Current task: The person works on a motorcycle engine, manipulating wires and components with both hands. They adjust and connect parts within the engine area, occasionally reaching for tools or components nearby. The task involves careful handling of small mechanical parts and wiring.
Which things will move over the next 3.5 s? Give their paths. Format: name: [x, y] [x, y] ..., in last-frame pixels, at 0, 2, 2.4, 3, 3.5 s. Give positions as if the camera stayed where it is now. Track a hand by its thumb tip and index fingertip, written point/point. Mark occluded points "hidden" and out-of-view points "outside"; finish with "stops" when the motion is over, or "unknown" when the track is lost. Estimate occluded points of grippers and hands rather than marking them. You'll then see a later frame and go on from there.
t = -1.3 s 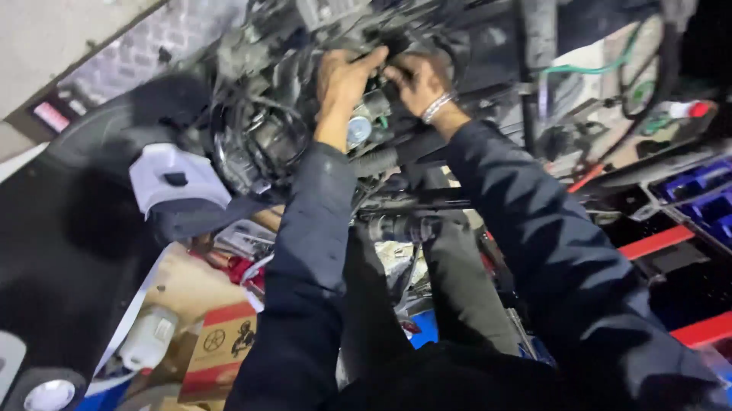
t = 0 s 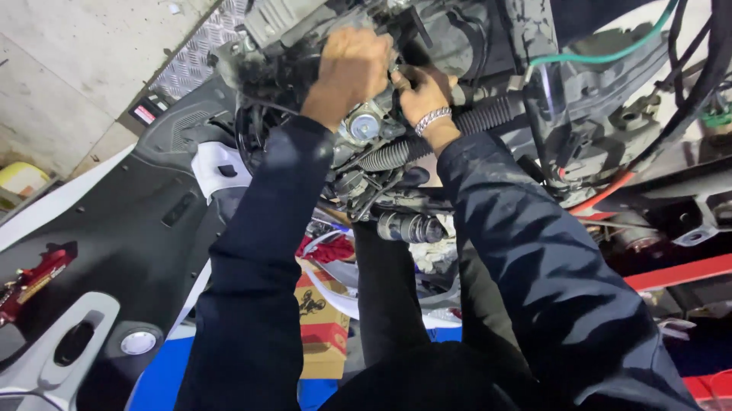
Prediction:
black rubber intake hose: [405, 48] [409, 67] [400, 64] [405, 51] [408, 55]
right hand: [395, 70]/[399, 72] [396, 75]/[405, 59] [406, 57]/[400, 44] [416, 53]/[410, 45] [431, 49]/[428, 44]

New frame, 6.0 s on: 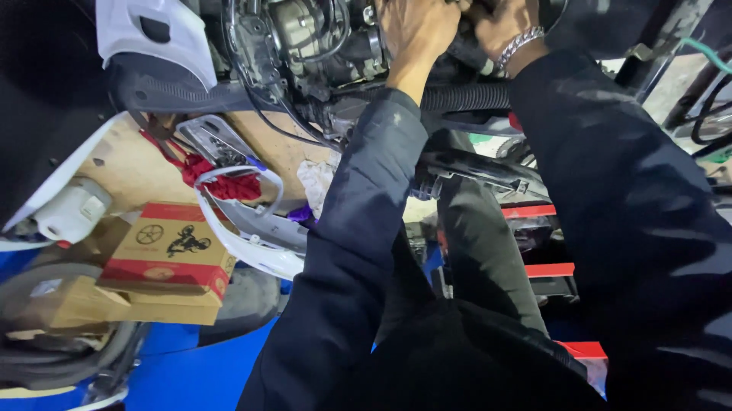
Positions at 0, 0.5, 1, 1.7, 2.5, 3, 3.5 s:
black rubber intake hose: [467, 14] [465, 15] [462, 9] outside stops

